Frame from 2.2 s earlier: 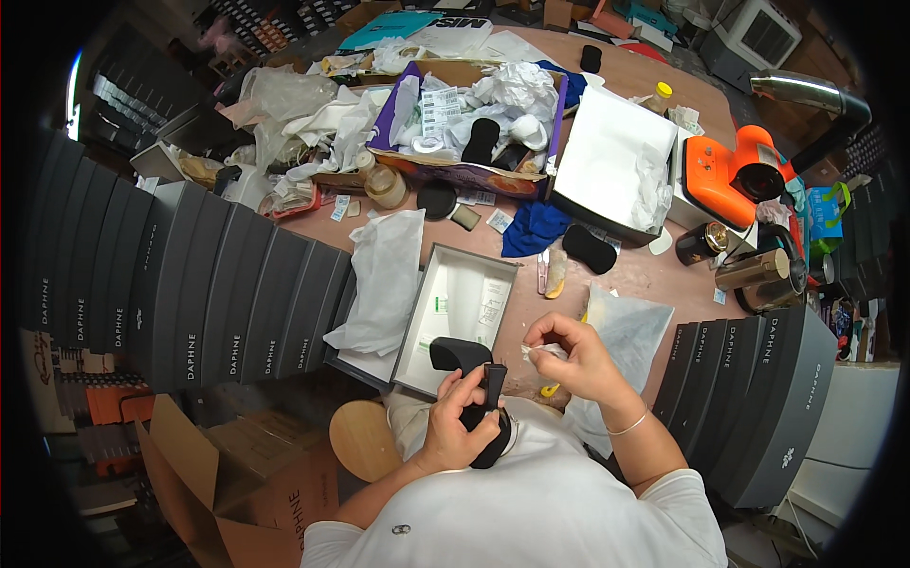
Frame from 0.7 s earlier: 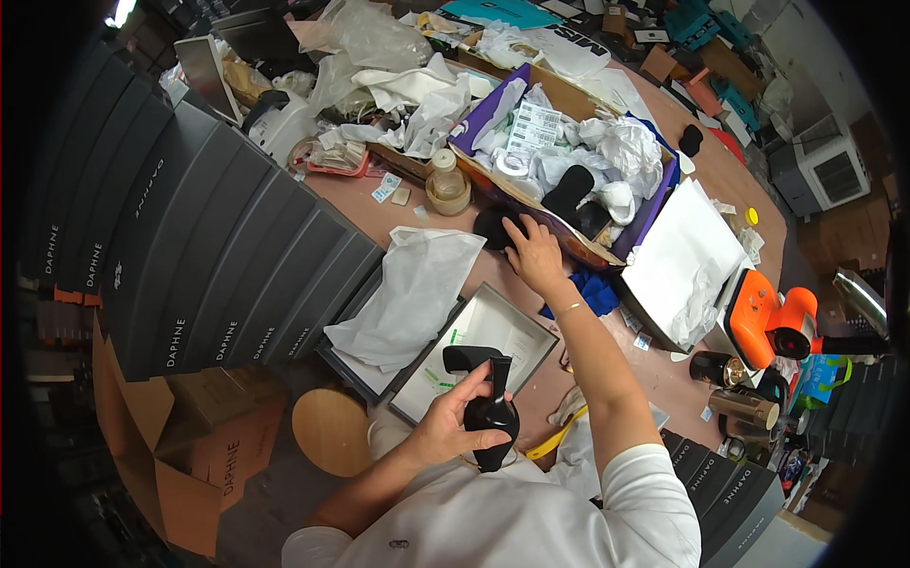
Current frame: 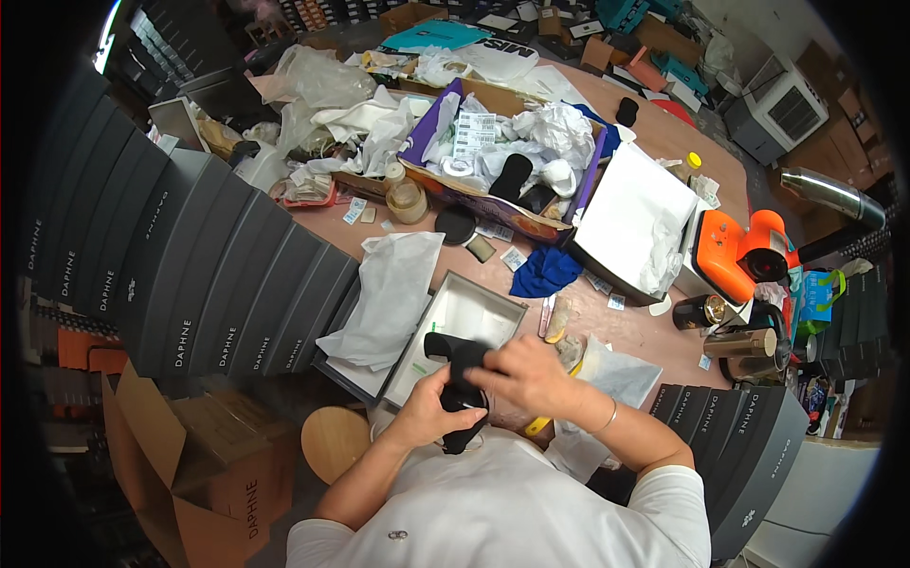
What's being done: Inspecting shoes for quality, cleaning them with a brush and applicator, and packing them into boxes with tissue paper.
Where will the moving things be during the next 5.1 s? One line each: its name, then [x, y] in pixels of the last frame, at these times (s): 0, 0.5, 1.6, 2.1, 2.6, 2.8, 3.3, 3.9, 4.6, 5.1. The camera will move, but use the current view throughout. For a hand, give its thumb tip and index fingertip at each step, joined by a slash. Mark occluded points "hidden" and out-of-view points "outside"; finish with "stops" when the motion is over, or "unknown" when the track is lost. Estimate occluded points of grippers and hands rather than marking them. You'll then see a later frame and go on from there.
black pointed high-heeled shoe: [462, 390] [456, 386] [432, 340] [448, 335] [536, 316] [530, 316] [515, 352] [457, 410] hidden hidden
black oval shoe sponge: [472, 361] [549, 322] [538, 319] stops
white fabric dust bag: [385, 298] [385, 298] [385, 298] [385, 298] [385, 298] [395, 296] [400, 291] [353, 379] [440, 391] [451, 359]
left hand: [480, 412]/[472, 354] [475, 391]/[451, 333] [440, 355]/[460, 351] [457, 359]/[466, 351] [381, 225]/[378, 239] [391, 242]/[385, 258] [414, 300]/[418, 276] [406, 373]/[402, 361] [464, 432]/[478, 428] [473, 467]/[484, 463]
right hand: [506, 370]/[482, 359] [517, 360]/[513, 337] [462, 444]/[465, 417] [470, 444]/[470, 373] [550, 407]/[523, 355] [579, 392]/[536, 332] [599, 414]/[530, 379] [509, 427]/[468, 388] [469, 370]/[451, 353] [454, 368]/[457, 328]

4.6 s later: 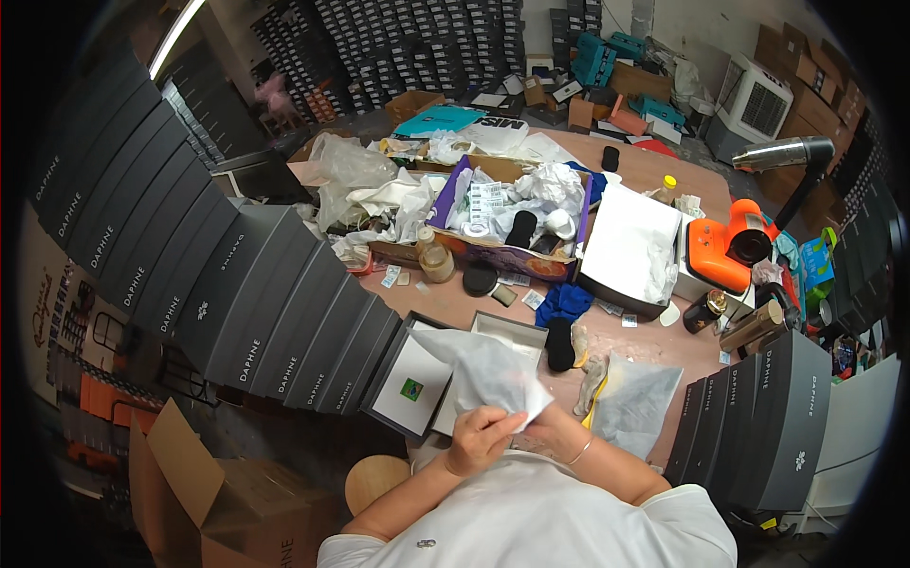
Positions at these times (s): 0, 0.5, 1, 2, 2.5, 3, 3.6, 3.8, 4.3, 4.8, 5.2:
white fabric dust bag: [486, 375] [493, 347] [436, 315] [593, 426] [461, 407] [504, 432] stops
shoe wrapped in a white dust bag: [634, 405] [634, 405] [634, 405] [634, 405] [634, 405] [634, 405] [634, 418] [637, 419] [630, 413] [627, 409] [586, 399]
white divider sheet: [502, 347] [502, 347] [502, 347] [507, 378] [499, 356] [486, 363] [510, 370] stops
left hand: [509, 426]/[522, 413] [521, 464]/[531, 454] [435, 362]/[454, 361] [497, 386]/[508, 380] [481, 363]/[492, 357] [488, 408]/[493, 398] [544, 428]/[556, 397] [595, 463]/[614, 439] [590, 400]/[600, 392] [569, 374]/[584, 396] [566, 444]/[584, 409]
right hand: [508, 379]/[491, 371] [495, 376]/[494, 347] [448, 392]/[445, 356] [598, 447]/[593, 428] [461, 435]/[479, 405] [565, 482]/[577, 471] [613, 483]/[659, 446] [624, 481]/[649, 463] [666, 408]/[670, 397] [657, 394]/[658, 383] [560, 501]/[551, 485]

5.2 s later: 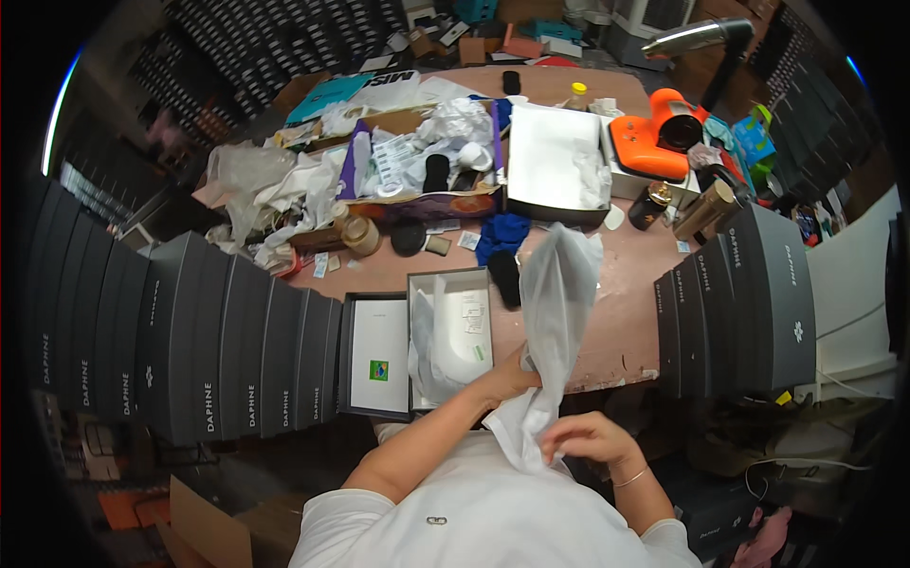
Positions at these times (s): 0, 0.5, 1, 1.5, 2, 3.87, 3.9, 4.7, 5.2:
small crumpled off-white cleaning scrap: [552, 305] [552, 305] [552, 305] [552, 305] [552, 305] [563, 306] [551, 307] [540, 245] [540, 245]
shoe wrapped in a white dust bag: [552, 327] [461, 319] [447, 334] [452, 337] hidden hidden hidden hidden hidden
gray DAPHNE shoebox lid: [377, 354] [377, 354] [379, 356] [370, 347] [456, 331] hidden hidden hidden hidden
yellow-handled brush: [560, 343] [560, 343] [560, 343] [560, 343] [560, 343] [576, 325] [568, 318] [557, 279] [557, 279]
gray DAPHNE shoebox lid: [159, 334] [159, 334] [159, 334] [159, 334] [159, 334] [159, 334] [159, 334] [177, 350] [422, 331]
gray shoebox base with white interior: [208, 338] [208, 338] [208, 338] [208, 338] [208, 338] [208, 338] [208, 338] [244, 338] [439, 343]
left hand: [549, 379]/[554, 336] [459, 308]/[445, 305] [417, 379]/[412, 379] [392, 383]/[388, 376] [419, 353]/[411, 344] [242, 423]/[216, 408] [216, 426]/[192, 412] [266, 416]/[252, 394] [408, 363]/[414, 361]
right hand: [566, 440]/[550, 427] [467, 368]/[490, 330] [467, 376]/[457, 347] [496, 367]/[502, 335] [490, 338]/[498, 336] [563, 325]/[574, 308] [566, 315]/[577, 297] [341, 326]/[328, 290] [493, 344]/[500, 353]

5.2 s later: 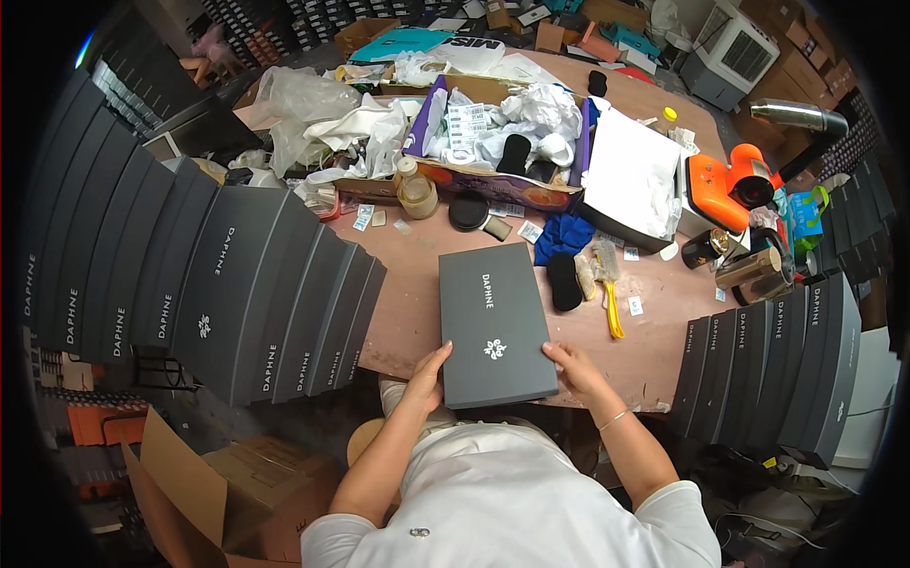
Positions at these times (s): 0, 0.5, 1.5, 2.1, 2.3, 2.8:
gray DAPHNE shoebox lid: [493, 324] [393, 317] [400, 325] stops
shoe wrapped in a white dust bag: hidden [484, 339] [479, 381] [477, 345] [457, 310] [457, 405]
left hand: [449, 345]/[450, 342] [437, 334]/[426, 306] [434, 317]/[444, 317] [403, 330]/[424, 324] [373, 321]/[392, 311] [380, 357]/[394, 356]
right hand: [542, 347]/[542, 356] [491, 373]/[499, 350] [499, 361]/[494, 332] [466, 383]/[458, 373] [477, 419]/[467, 410] [525, 413]/[501, 378]

